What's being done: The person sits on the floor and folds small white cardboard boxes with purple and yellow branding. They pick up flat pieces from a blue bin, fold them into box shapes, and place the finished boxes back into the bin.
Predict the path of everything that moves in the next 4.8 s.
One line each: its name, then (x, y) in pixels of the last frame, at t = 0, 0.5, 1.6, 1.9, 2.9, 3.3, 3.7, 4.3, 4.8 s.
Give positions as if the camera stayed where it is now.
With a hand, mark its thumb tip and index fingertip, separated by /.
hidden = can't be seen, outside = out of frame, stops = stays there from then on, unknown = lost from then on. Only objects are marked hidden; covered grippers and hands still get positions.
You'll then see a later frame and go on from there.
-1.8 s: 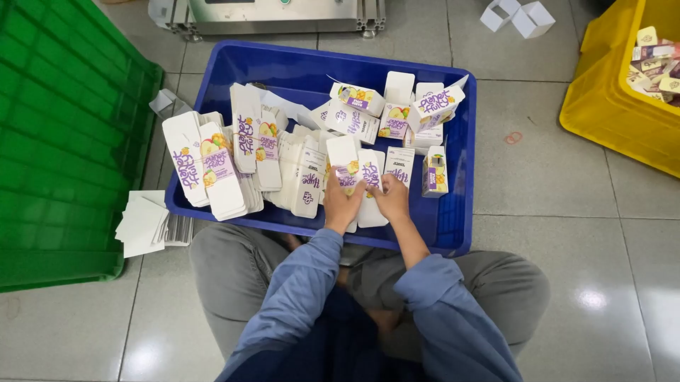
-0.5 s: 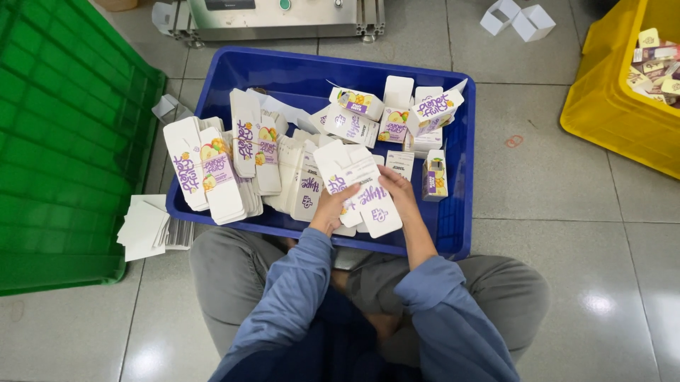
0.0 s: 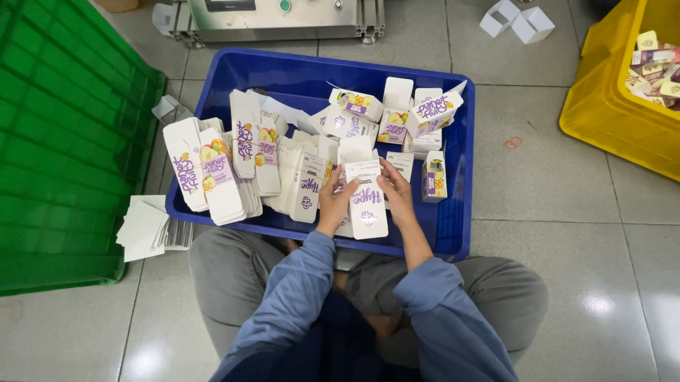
white carton with purple and yellow print: (364, 193) (366, 205) (367, 216) (367, 215) (367, 217) (364, 213) (367, 196) (365, 195) (362, 190)
left hand: (356, 180)/(339, 167) (357, 184)/(353, 170) (360, 189)/(359, 183) (361, 188)/(359, 180) (369, 195)/(358, 179) (373, 197)/(356, 172) (374, 213)/(359, 169) (372, 210)/(362, 169) (373, 206)/(350, 167)
right hand: (380, 177)/(382, 161) (377, 182)/(374, 168) (381, 176)/(387, 190) (378, 176)/(393, 169) (384, 179)/(383, 175) (385, 179)/(385, 172) (389, 176)/(390, 167) (385, 179)/(385, 172) (391, 179)/(381, 167)

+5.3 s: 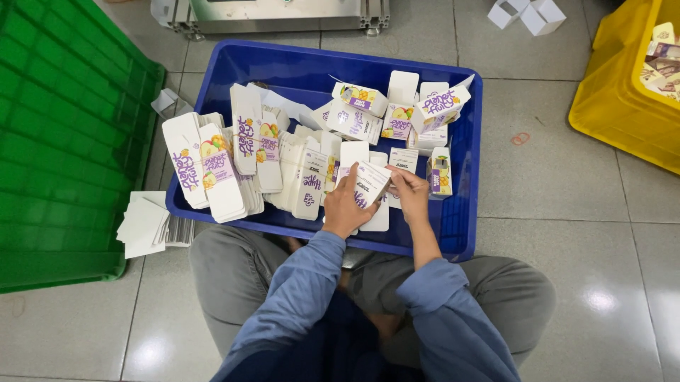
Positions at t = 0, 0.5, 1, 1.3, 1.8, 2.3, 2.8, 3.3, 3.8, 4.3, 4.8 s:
white carton with purple and yellow print: (365, 189) (363, 188) (359, 187) (358, 187) (360, 189) (360, 190) (361, 190) (466, 146) (407, 147) stops
white carton with purple and yellow print: (354, 159) (354, 159) (354, 159) (354, 159) (354, 159) (354, 159) (354, 159) (354, 159) (363, 180) (358, 178) (351, 180)
left hand: (377, 204)/(355, 164) (377, 204)/(355, 163) (380, 196)/(352, 166) (380, 196)/(353, 167) (378, 199)/(355, 169) (377, 198)/(356, 168) (376, 201)/(360, 168) (356, 180)/(331, 157) (358, 190)/(341, 175) (349, 175)/(355, 174) (347, 178)/(353, 176)
right hand: (394, 175)/(390, 167) (382, 180)/(384, 168) (377, 183)/(377, 172) (376, 186)/(377, 176) (376, 187)/(379, 178) (373, 190)/(377, 179) (374, 189)/(377, 178) (428, 171)/(418, 170) (376, 196)/(391, 180) (383, 182)/(381, 172) (366, 186)/(382, 166)

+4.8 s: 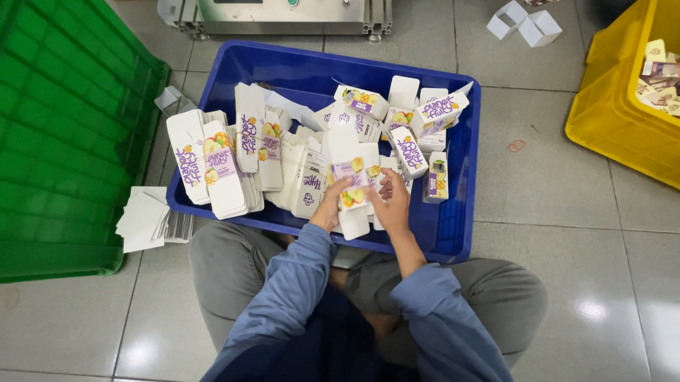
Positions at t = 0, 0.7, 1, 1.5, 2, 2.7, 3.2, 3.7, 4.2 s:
white carton with purple and yellow print: (353, 181) (357, 175) (362, 181) (363, 189) (372, 202) (372, 212) (371, 214) (368, 208) (369, 216)
left hand: (347, 180)/(353, 178) (350, 175)/(354, 173) (346, 172)/(350, 169) (360, 181)/(352, 174) (372, 196)/(351, 164) (369, 192)/(365, 189) (367, 191)/(364, 188) (383, 210)/(361, 177) (387, 226)/(358, 183)
right hand: (365, 188)/(382, 169) (362, 189)/(370, 177) (370, 188)/(372, 179) (372, 188)/(379, 167) (382, 186)/(388, 161) (382, 180)/(399, 157) (379, 180)/(388, 174) (390, 176)/(394, 177) (377, 183)/(376, 181)

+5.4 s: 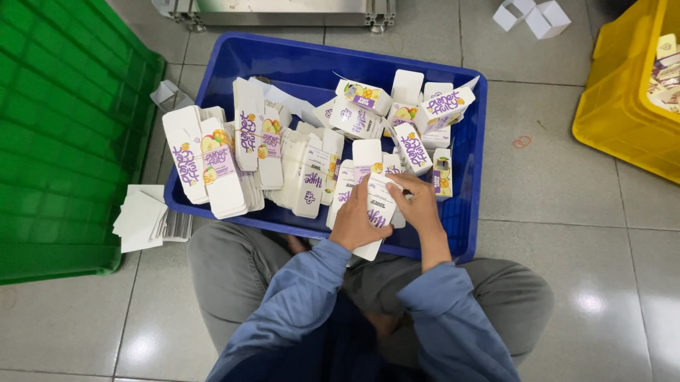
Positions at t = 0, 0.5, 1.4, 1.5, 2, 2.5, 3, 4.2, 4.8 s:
white carton with purple and yellow print: (375, 214) (377, 215) (383, 188) (388, 150) (355, 155) (353, 139) (293, 64) (287, 90) (287, 90)
white carton with purple and yellow print: (372, 163) (372, 163) (372, 163) (372, 163) (372, 163) (384, 187) (378, 175) (361, 190) (361, 190)
left hand: (388, 227)/(367, 175) (389, 227)/(370, 174) (352, 183)/(330, 168) (322, 174)/(319, 172) (344, 179)/(341, 176) (332, 148)/(324, 154) (283, 76)/(280, 79) (362, 197)/(342, 182) (362, 195)/(342, 180)
right hand: (390, 184)/(386, 176) (379, 189)/(381, 177) (402, 160)/(411, 163) (440, 129)/(425, 132) (386, 194)/(407, 187) (396, 188)/(407, 180) (362, 196)/(404, 175) (371, 202)/(384, 185) (371, 202)/(387, 191)

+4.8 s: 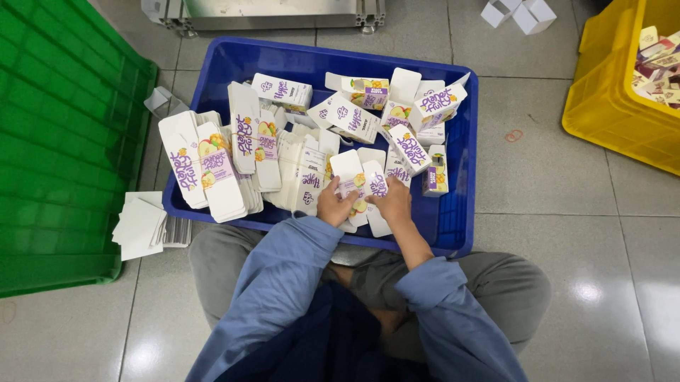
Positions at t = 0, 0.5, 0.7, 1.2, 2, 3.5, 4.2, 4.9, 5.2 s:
white carton with purple and yellow print: (358, 188) (358, 182) (344, 183) (353, 172) (371, 194) (367, 207) (369, 213) (381, 177) (371, 182)
left hand: (359, 193)/(339, 179) (349, 204)/(361, 195) (348, 199)/(369, 185) (366, 192)/(354, 190) (370, 193)/(353, 171) (358, 185)/(358, 179) (354, 183)/(359, 185) (371, 202)/(353, 166) (369, 202)/(346, 171)
right hand: (368, 200)/(384, 189) (370, 189)/(364, 176) (358, 194)/(380, 168) (361, 179)/(395, 142) (381, 175)/(388, 158) (371, 183)/(379, 181) (372, 185)/(379, 197) (357, 198)/(402, 168) (352, 197)/(365, 181)

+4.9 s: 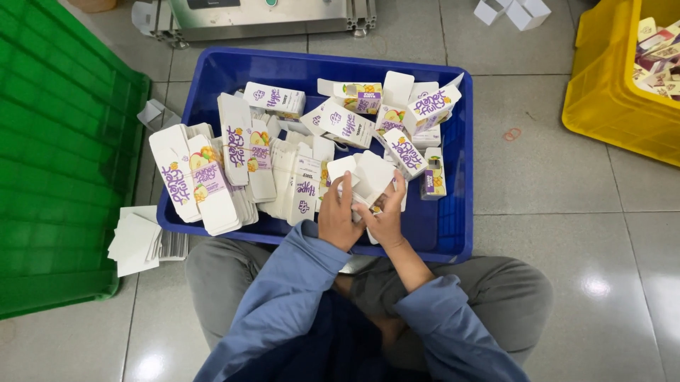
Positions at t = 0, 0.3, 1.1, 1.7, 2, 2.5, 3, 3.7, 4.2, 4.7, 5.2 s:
white carton with purple and yellow print: (363, 193) (356, 200) (355, 199) (356, 198) (356, 197) (357, 198) (356, 198) (358, 201) (357, 201) (350, 196) (354, 196)
right hand: (354, 205)/(398, 173) (349, 204)/(361, 187) (371, 190)/(365, 175) (371, 193)/(362, 172) (372, 194)/(363, 173) (371, 193)/(364, 172) (368, 197)/(364, 172) (362, 199)/(357, 177) (357, 201)/(352, 179) (356, 204)/(360, 185) (370, 196)/(379, 174)

